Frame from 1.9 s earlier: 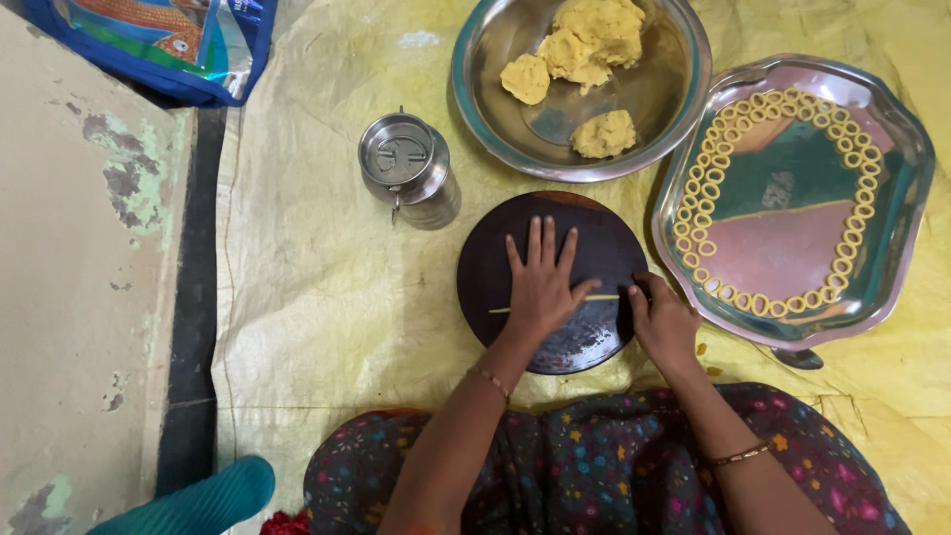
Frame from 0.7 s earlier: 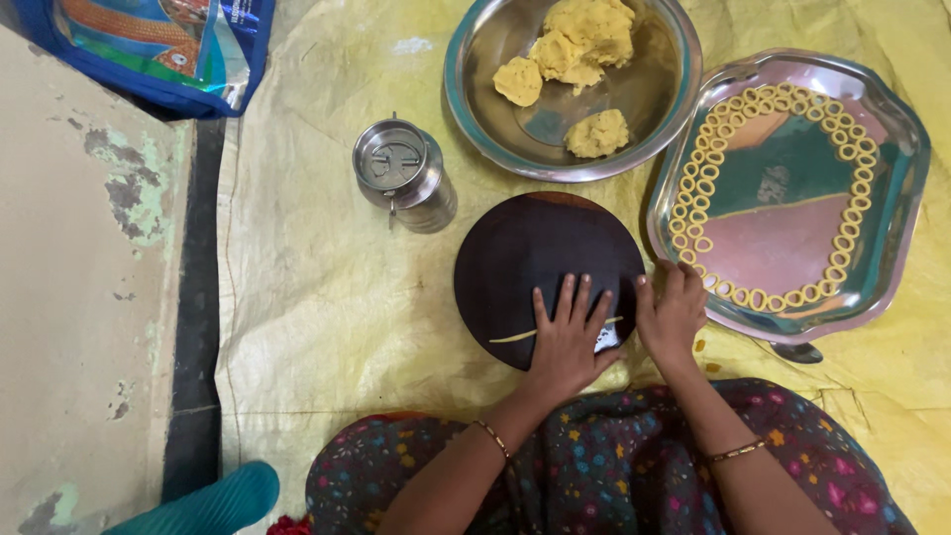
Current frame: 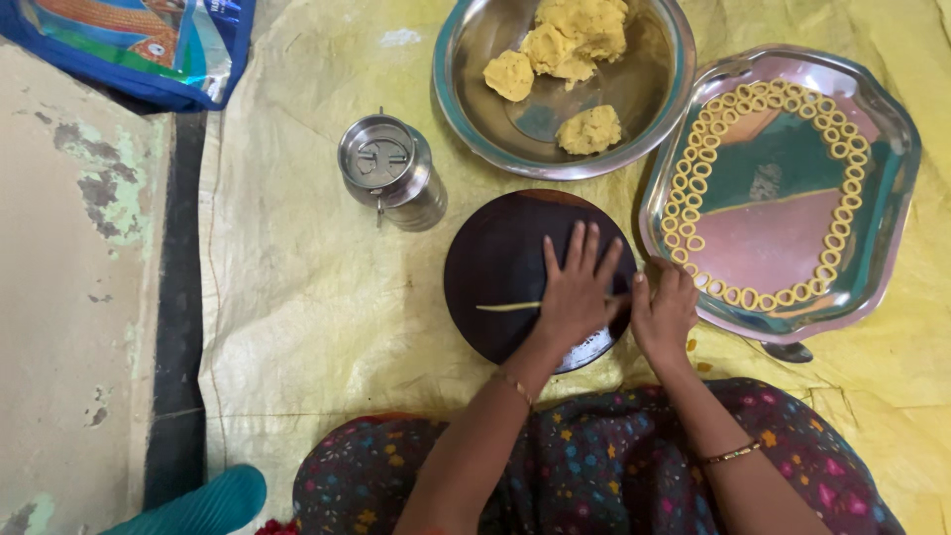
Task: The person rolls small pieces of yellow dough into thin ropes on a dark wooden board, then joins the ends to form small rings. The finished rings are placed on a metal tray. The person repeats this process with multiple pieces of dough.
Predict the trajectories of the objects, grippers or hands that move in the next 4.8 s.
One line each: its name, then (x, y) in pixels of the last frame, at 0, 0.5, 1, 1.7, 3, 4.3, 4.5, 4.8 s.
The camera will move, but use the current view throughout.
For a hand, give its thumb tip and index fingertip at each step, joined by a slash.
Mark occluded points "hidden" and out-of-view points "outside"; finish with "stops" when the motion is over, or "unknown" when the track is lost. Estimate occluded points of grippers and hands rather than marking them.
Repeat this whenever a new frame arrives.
thin yellow dough rope: (548, 303) (548, 300) (551, 305) (543, 285) (552, 311) (542, 294) (543, 303) (551, 328)
left hand: (630, 298)/(615, 239) (628, 290)/(610, 232) (637, 310)/(626, 250) (632, 243)/(607, 190) (641, 332)/(640, 271) (612, 259)/(586, 207) (617, 284)/(595, 228) (625, 344)/(612, 281)
right hand: (639, 277)/(656, 258) (645, 272)/(660, 254) (652, 270)/(665, 254) stops

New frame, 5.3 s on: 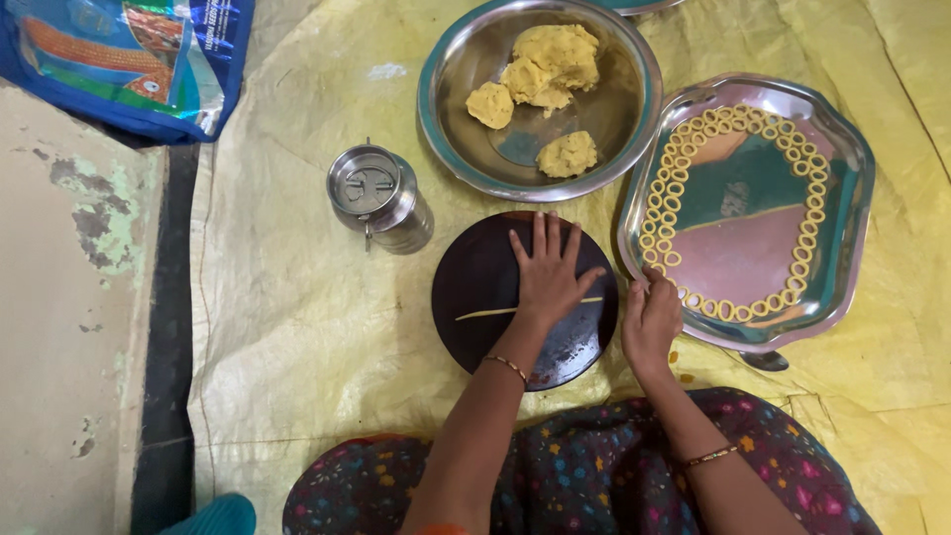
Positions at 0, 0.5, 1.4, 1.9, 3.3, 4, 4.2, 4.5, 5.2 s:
thin yellow dough rope: (529, 308) (537, 329) (531, 317) (535, 337) (524, 305) (526, 327) (522, 302) (526, 331) (524, 305)
left hand: (602, 270)/(574, 222) (615, 327)/(598, 268) (596, 293)/(572, 240) (579, 341)/(558, 286) (532, 278)/(510, 227) (536, 314)/(511, 260) (530, 270)/(501, 221) (540, 328)/(517, 270) (561, 287)/(533, 235)

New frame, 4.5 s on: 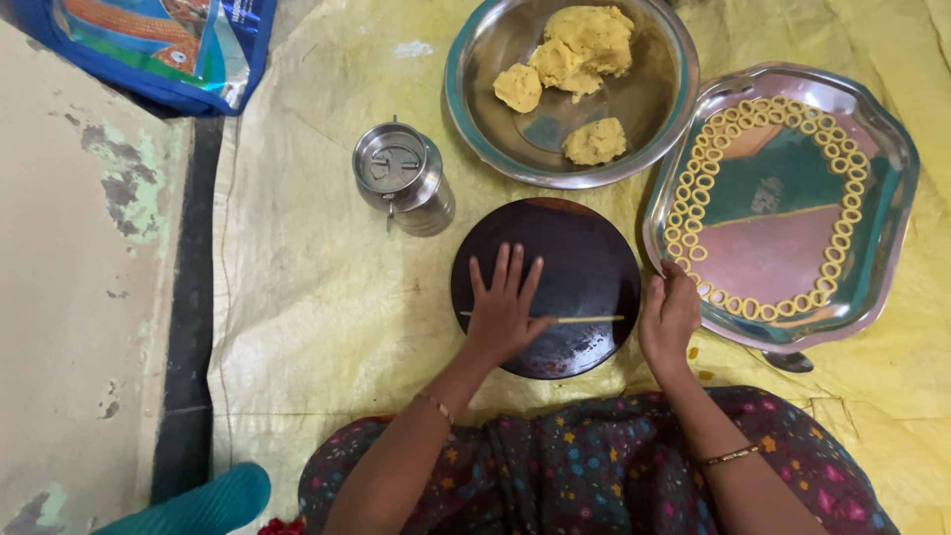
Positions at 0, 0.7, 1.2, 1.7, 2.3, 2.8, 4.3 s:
thin yellow dough rope: (542, 320) (541, 293) (543, 297) (542, 313) (545, 313) (544, 315) (546, 290)
left hand: (556, 317)/(536, 258) (580, 277)/(553, 223) (527, 334)/(489, 285) (542, 376)/(500, 323) (546, 371)/(503, 318) (539, 364)/(493, 317) (402, 274)/(412, 267)
right hand: (656, 278)/(667, 263) (655, 279)/(665, 264) (651, 277)/(662, 260) (648, 275)/(662, 258) (649, 277)/(661, 260) (648, 277)/(660, 260) (455, 277)/(475, 232)

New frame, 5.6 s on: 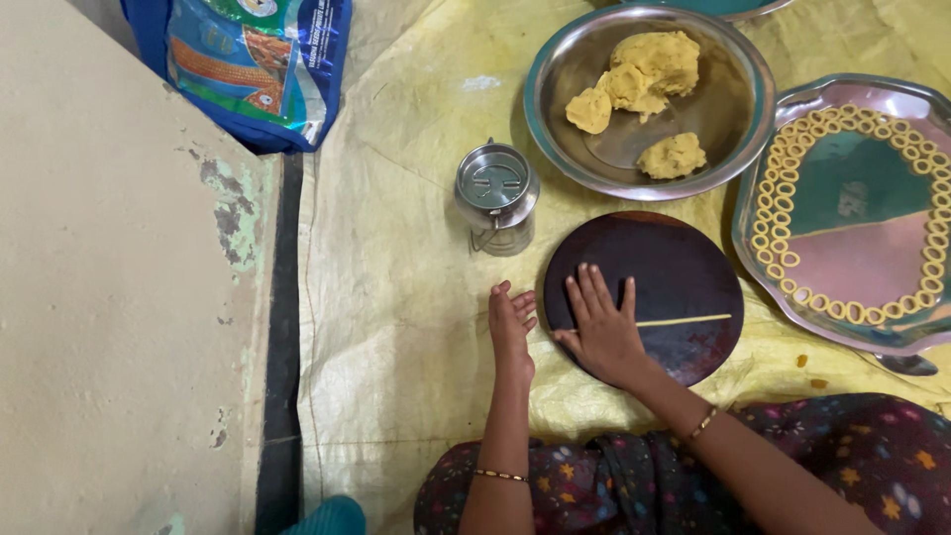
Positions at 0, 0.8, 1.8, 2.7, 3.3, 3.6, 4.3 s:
thin yellow dough rope: (640, 324) (639, 311) (644, 322) (644, 326) (643, 300) (647, 322) (644, 299)
right hand: (555, 330)/(572, 276) (577, 294)/(597, 245) (615, 318)/(628, 266) (643, 322)/(656, 271) (636, 265)/(654, 218) (645, 314)/(655, 263) (668, 267)/(684, 220)

